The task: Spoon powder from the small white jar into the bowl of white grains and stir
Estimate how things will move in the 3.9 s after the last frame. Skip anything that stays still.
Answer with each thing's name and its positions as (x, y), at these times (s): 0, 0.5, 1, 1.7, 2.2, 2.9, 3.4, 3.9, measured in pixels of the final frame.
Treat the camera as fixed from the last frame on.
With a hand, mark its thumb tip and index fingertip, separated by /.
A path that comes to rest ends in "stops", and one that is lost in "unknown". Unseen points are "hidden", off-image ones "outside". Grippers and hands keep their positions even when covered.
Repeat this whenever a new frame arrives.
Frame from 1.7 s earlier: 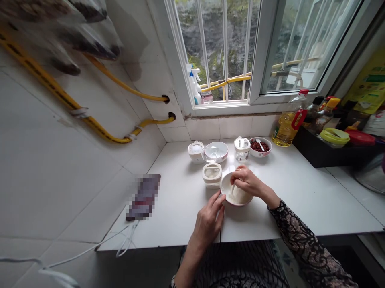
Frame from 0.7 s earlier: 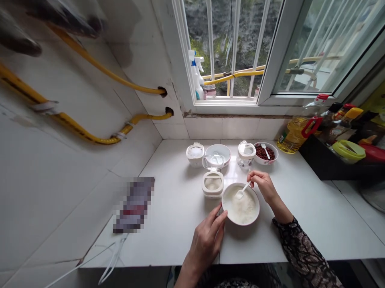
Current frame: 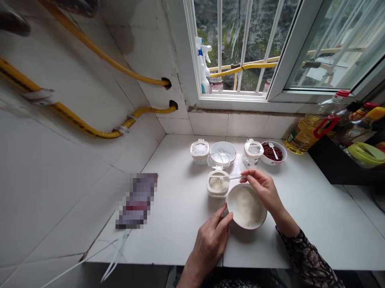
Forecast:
small white plastic spoon: (232, 178) (242, 191) (242, 202) (248, 193) (235, 179) (240, 192) (238, 206) (241, 204)
right hand: (246, 176)/(241, 176) (253, 182)/(248, 186) (250, 192)/(245, 199) (257, 182)/(254, 186) (248, 176)/(244, 176) (250, 186)/(244, 191) (246, 194)/(240, 201) (249, 194)/(243, 202)

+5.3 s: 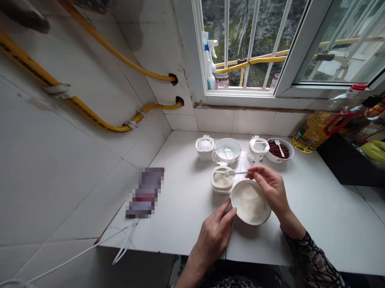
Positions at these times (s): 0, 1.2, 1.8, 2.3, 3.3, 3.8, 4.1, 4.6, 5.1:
small white plastic spoon: (237, 173) (248, 198) (251, 191) (234, 174) (247, 204) (250, 194) (251, 192) (249, 186) (229, 178)
right hand: (252, 172)/(247, 172) (257, 188)/(251, 194) (260, 181)/(257, 183) (248, 175)/(242, 176) (254, 194)/(249, 202) (261, 183)/(256, 187) (261, 182)/(256, 184) (260, 178)/(256, 180) (248, 180)/(239, 182)

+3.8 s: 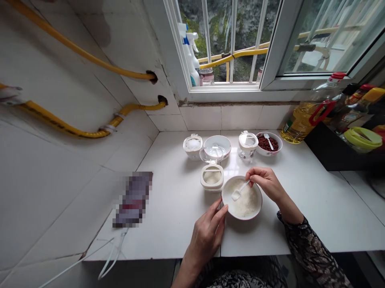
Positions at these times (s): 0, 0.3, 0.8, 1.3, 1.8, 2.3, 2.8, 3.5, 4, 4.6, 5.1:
small white plastic spoon: (241, 190) (241, 187) (239, 182) (218, 175) (233, 186) (232, 195) (238, 200) (241, 188) (219, 178) (238, 201) (239, 196)
right hand: (251, 178)/(246, 182) (251, 176)/(246, 179) (249, 172)/(246, 175) (237, 175)/(228, 178) (243, 181)/(236, 187) (242, 187)/(236, 194) (245, 189)/(241, 197) (250, 176)/(247, 179) (234, 179)/(223, 181) (243, 188)/(240, 198) (249, 181)/(245, 188)

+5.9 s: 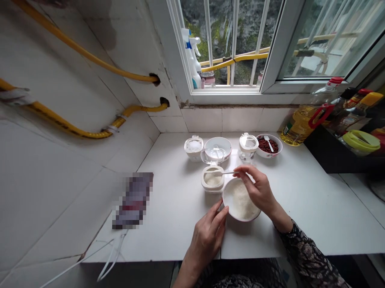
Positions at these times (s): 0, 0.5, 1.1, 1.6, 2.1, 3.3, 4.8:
small white plastic spoon: (224, 173) (236, 184) (240, 201) (242, 191) (243, 187) (245, 184) (238, 204)
right hand: (239, 173)/(233, 173) (248, 175)/(241, 180) (247, 190)/(241, 198) (251, 181)/(246, 185) (253, 177)/(248, 182) (254, 173)/(251, 177) (245, 192)/(241, 202)

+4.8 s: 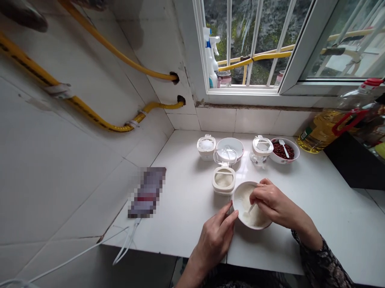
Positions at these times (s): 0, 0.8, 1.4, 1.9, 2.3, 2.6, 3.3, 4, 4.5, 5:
small white plastic spoon: (250, 210) (258, 189) (256, 188) (235, 177) (255, 184) (245, 193) (247, 203) (252, 198) (246, 175) (248, 185)
right hand: (258, 198)/(253, 208) (265, 176)/(265, 180) (267, 176)/(264, 180) (251, 175)/(245, 175) (265, 179)/(260, 183) (256, 187)/(248, 193) (254, 189)/(249, 197) (261, 185)/(258, 189) (259, 173)/(255, 173) (262, 180)/(257, 184)

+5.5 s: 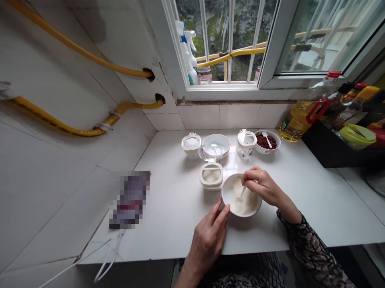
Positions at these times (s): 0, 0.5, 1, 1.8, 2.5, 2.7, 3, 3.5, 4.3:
small white plastic spoon: (242, 194) (243, 186) (232, 171) (238, 193) (240, 187) (237, 181) (224, 168) (236, 181) (239, 188)
right hand: (247, 182)/(244, 189) (251, 174)/(249, 177) (243, 168)/(240, 168) (244, 182)/(241, 189) (248, 175)/(246, 178) (247, 172)/(244, 174) (236, 168)/(232, 168) (247, 174)/(242, 179) (249, 177)/(245, 182)

